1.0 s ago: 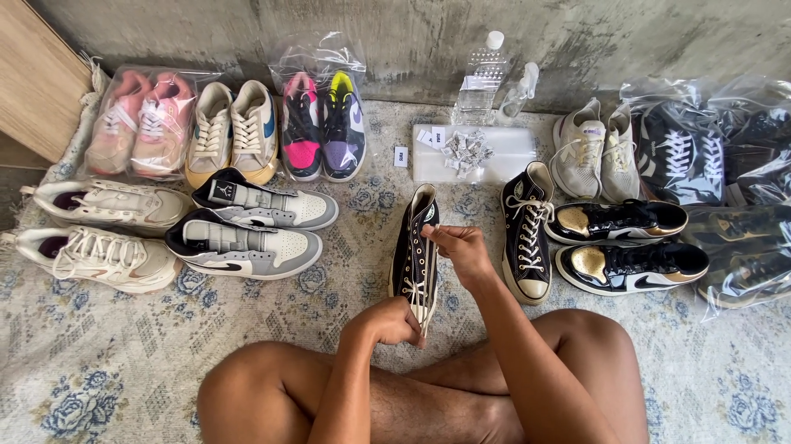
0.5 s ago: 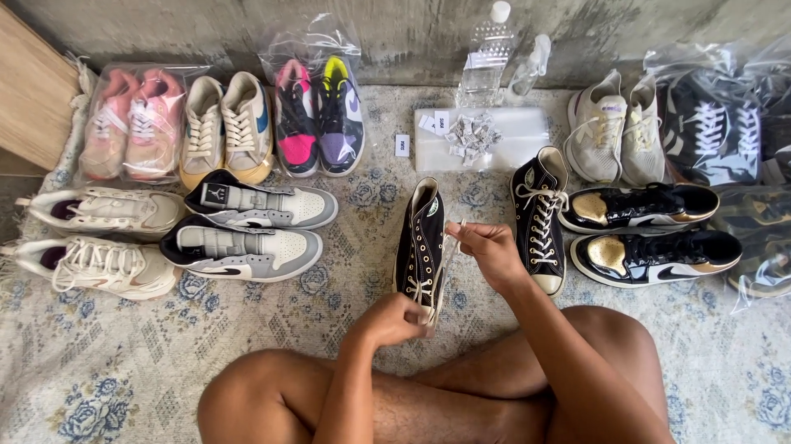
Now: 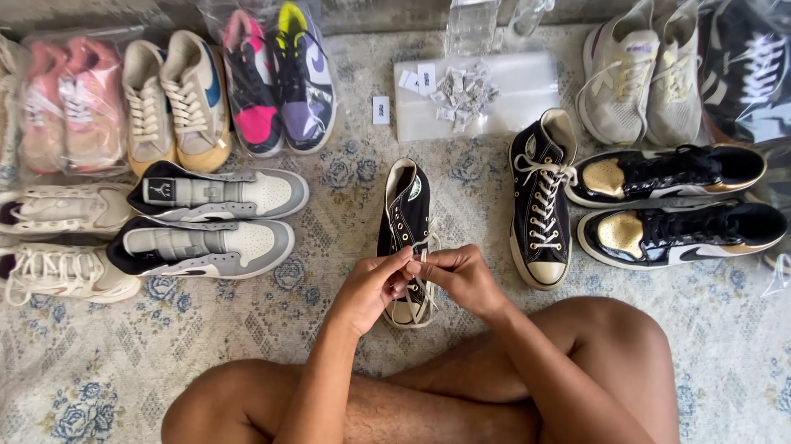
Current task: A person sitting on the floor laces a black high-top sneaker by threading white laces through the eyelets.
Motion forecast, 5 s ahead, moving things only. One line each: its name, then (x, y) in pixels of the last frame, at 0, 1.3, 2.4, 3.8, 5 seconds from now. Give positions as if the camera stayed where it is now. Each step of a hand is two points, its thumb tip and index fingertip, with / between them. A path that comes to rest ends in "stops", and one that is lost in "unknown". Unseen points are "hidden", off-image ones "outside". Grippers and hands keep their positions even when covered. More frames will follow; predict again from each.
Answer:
white shoelace: (419, 271) (419, 269) (438, 278) (426, 313) (407, 296)
left hand: (408, 249)/(416, 267) (426, 265)/(430, 261) (443, 313)/(443, 314) (404, 412)/(409, 406) (394, 323)/(390, 303)
right hand: (403, 269)/(400, 263) (422, 278)/(414, 275) (429, 246)/(428, 247) (441, 230)/(437, 236) (440, 227)/(438, 228)

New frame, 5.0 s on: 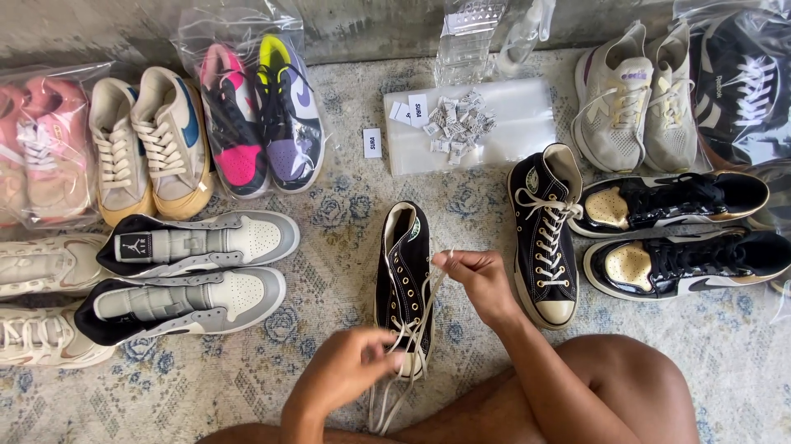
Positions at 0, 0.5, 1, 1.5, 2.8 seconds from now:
white shoelace: (410, 333) (401, 336) (408, 346) (411, 368) (413, 373)
left hand: (399, 361)/(393, 340) (395, 289)/(402, 281) (412, 297)/(410, 278) (431, 329)/(427, 314) (428, 336)/(429, 318)
right hand: (440, 263)/(437, 263) (412, 331)/(410, 329) (450, 289)/(439, 286) (445, 327)/(435, 317) (436, 336)/(432, 329)

